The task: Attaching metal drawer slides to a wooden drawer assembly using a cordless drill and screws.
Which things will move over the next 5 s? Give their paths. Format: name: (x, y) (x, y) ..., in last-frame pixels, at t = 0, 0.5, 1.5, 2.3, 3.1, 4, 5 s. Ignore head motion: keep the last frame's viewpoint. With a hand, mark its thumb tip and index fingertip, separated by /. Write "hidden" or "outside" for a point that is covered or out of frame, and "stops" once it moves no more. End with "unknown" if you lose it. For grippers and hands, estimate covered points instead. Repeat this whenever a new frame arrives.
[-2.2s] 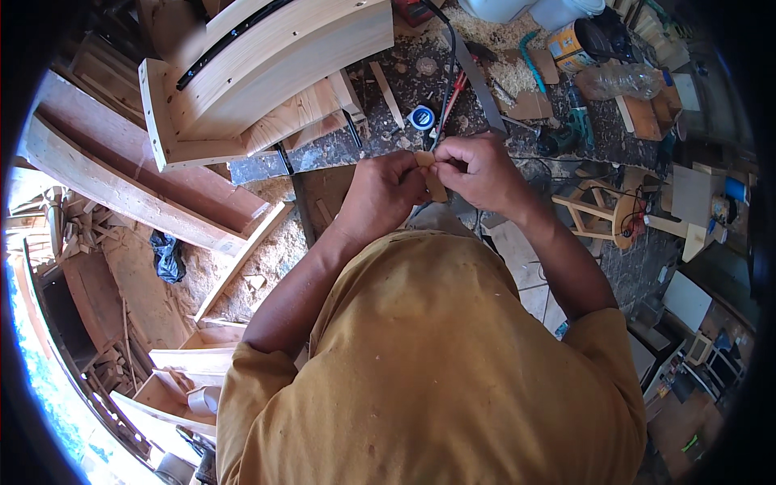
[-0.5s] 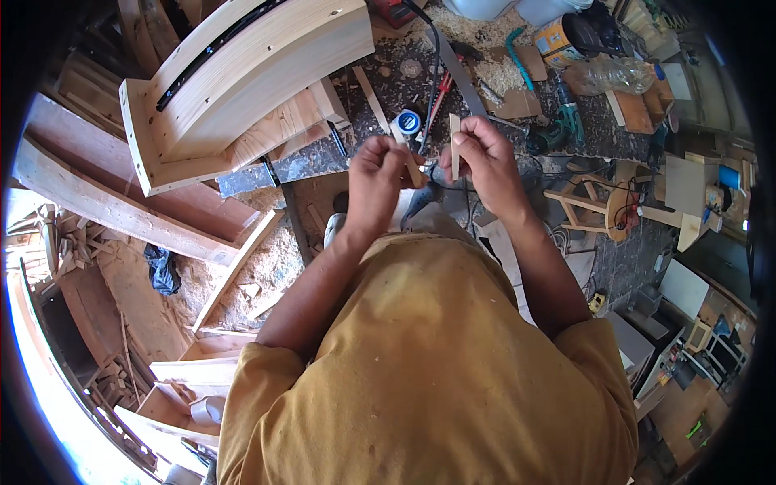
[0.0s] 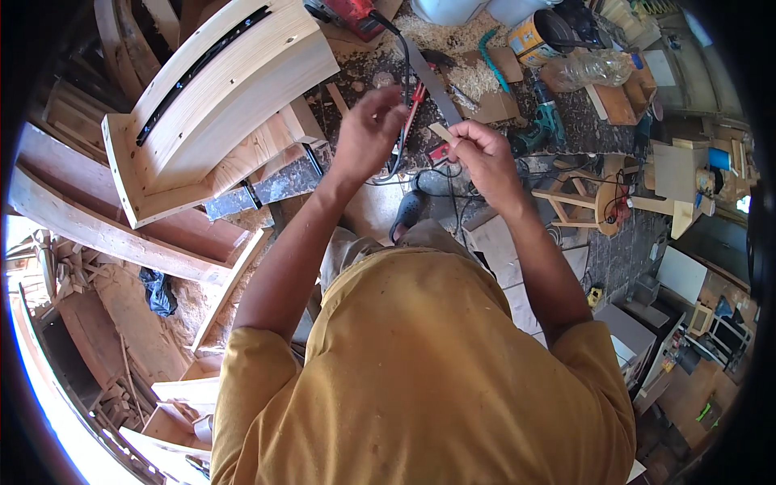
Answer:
thin wood shim strip: (444, 135) (441, 138) (312, 195) (333, 159) (327, 164) (329, 13) outside
thin wood offcut strip: (379, 138) (370, 101) stops
left hand: (403, 111)/(396, 91) (437, 150)/(429, 152) (307, 208)/(310, 207) (281, 182)/(290, 183) (303, 175)/(304, 179) (237, 51)/(213, 28) (254, 43)/(238, 32)
right hand: (453, 140)/(446, 139) (452, 138)/(451, 133) (318, 194)/(322, 195) (314, 177)/(317, 165) (318, 167)/(318, 167) (330, 9)/(337, 17) (296, 4)/(315, 2)

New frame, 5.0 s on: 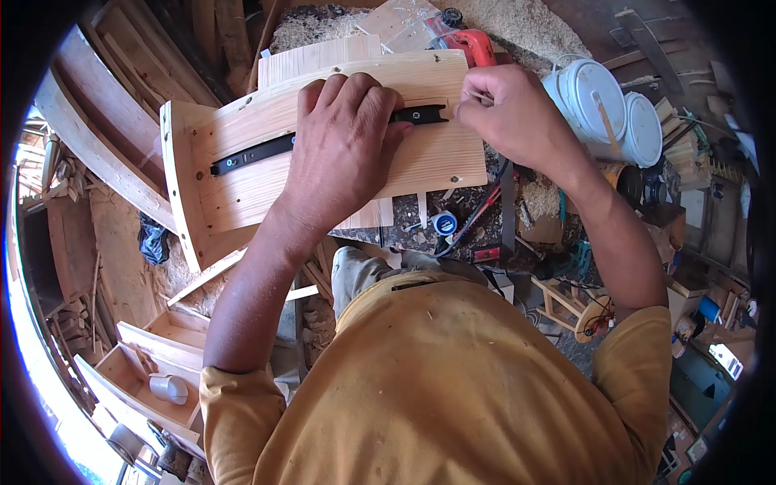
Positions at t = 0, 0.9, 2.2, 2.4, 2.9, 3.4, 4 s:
thin wood shim strip: (483, 101) (490, 112) (498, 140) hidden hidden hidden (480, 262)
right hand: (464, 106)/(481, 115) (459, 115)/(457, 109) (479, 136)/(462, 112) (474, 137)/(457, 114) (471, 135)/(453, 114) (480, 141)/(465, 113) (471, 260)/(461, 225)

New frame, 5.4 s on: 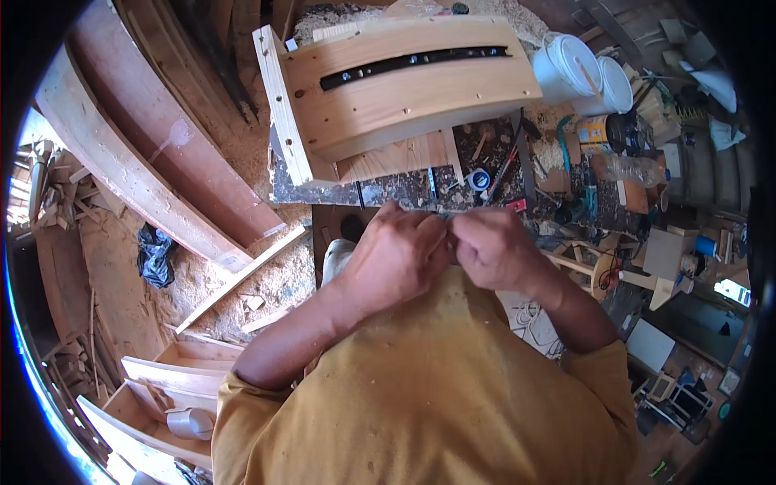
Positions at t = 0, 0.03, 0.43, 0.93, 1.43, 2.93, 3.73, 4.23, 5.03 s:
thin wood shim strip: hidden hidden (461, 258) (463, 220) (422, 155) (350, 97) hidden hidden hidden
left hand: (436, 246)/(432, 247) (439, 245)/(435, 244) (456, 271)/(447, 269) (460, 226)/(456, 224) (353, 132)/(351, 104) (329, 89)/(326, 77) stops
right hand: (463, 238)/(467, 241) (465, 237)/(470, 240) (467, 262)/(471, 268) (480, 221)/(465, 202) (431, 166)/(433, 148) (359, 100)/(367, 96) (371, 129)/(350, 97) (376, 132)/(355, 99) (399, 94)/(389, 63)

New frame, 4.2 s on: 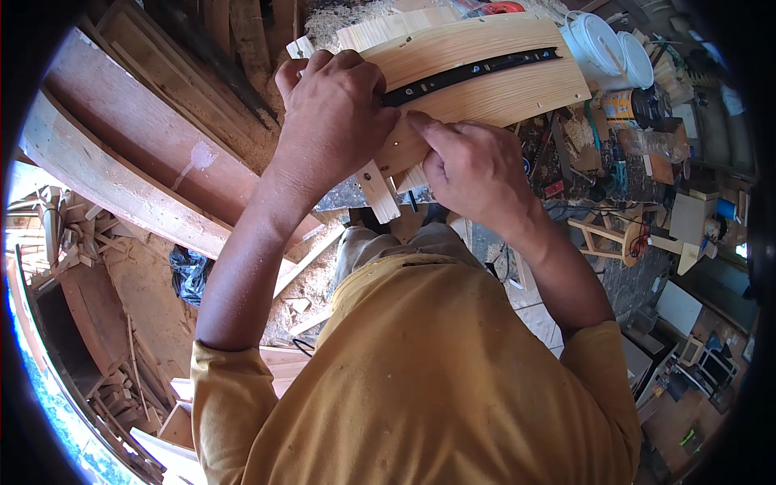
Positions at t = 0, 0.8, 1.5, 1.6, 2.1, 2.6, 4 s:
thin wood shim strip: hidden hidden hidden hidden (494, 192) (495, 207) (561, 228)
left hand: (384, 108)/(373, 95) (383, 109)/(374, 95) (383, 108)/(378, 91) (384, 108)/(379, 89) (479, 207)/(480, 188) (486, 222)/(482, 217) (559, 230)/(553, 234)
right hand: (441, 149)/(415, 116) (457, 106)/(442, 72) (453, 109)/(441, 74) (457, 107)/(445, 69) (498, 196)/(506, 187) (504, 210)/(503, 199) (577, 245)/(574, 246)

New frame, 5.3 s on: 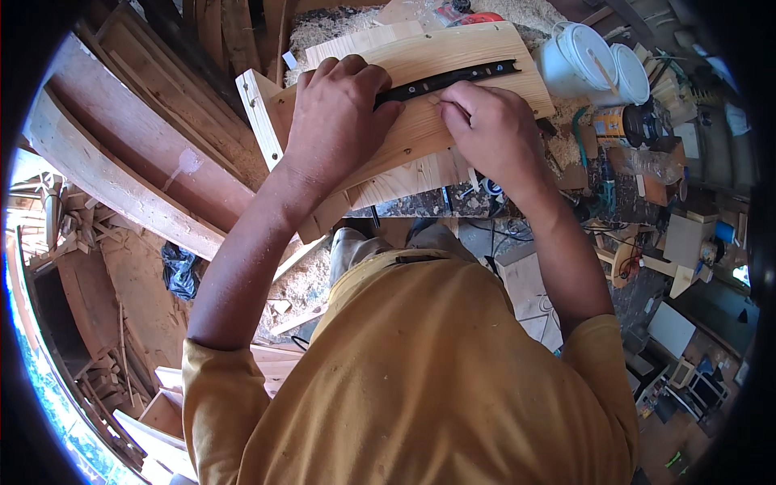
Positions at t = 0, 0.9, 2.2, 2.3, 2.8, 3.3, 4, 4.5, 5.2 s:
teal cordless drill: (607, 194) (607, 194) (607, 194) (607, 194) (607, 194) (607, 194) (606, 198) (620, 221) (675, 228)
left hand: (391, 108)/(380, 88) (398, 104)/(382, 93) (415, 99)/(398, 77) (417, 98)/(403, 78) (411, 91)/(403, 84) (329, 108)/(331, 70) (315, 134)/(321, 110) (330, 127)/(332, 108) (344, 122)/(349, 108)
right hand: (446, 104)/(451, 102) (437, 97)/(444, 99) (539, 150)/(542, 152) (551, 167)/(553, 170) (544, 187)/(545, 187) (546, 170)/(548, 159) (590, 204)/(587, 203) (603, 235)/(597, 229) (681, 247)/(678, 190)

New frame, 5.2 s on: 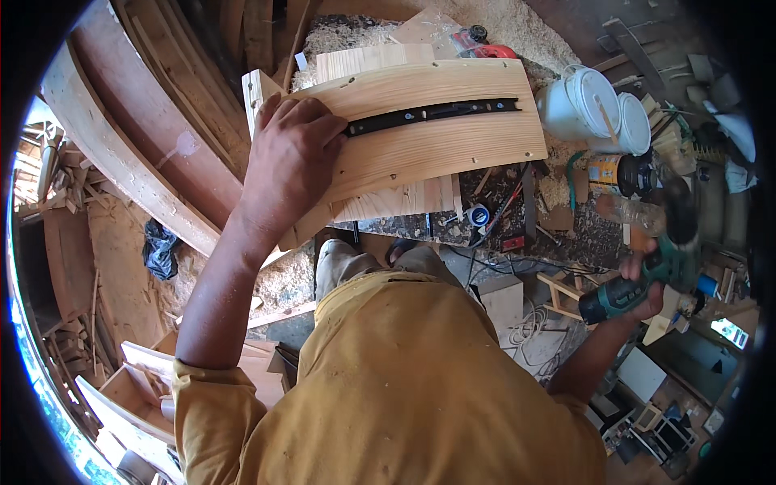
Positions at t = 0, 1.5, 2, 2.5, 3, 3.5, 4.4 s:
teal cordless drill: (649, 276) (622, 133) (612, 84) (615, 85) (614, 86) (613, 84) (586, 93)
left hand: (333, 139)/(340, 126) (333, 137)/(333, 135) (329, 141)/(331, 139) (329, 145)/(338, 129) (330, 145)/(337, 129) (330, 141)/(332, 139) (235, 130)/(223, 108)
right hand: (653, 294)/(657, 239) (622, 190)/(628, 148) (637, 151)/(616, 106) (643, 146)/(620, 97) (641, 144)/(621, 97) (641, 139)/(615, 77) (617, 182)/(607, 120)

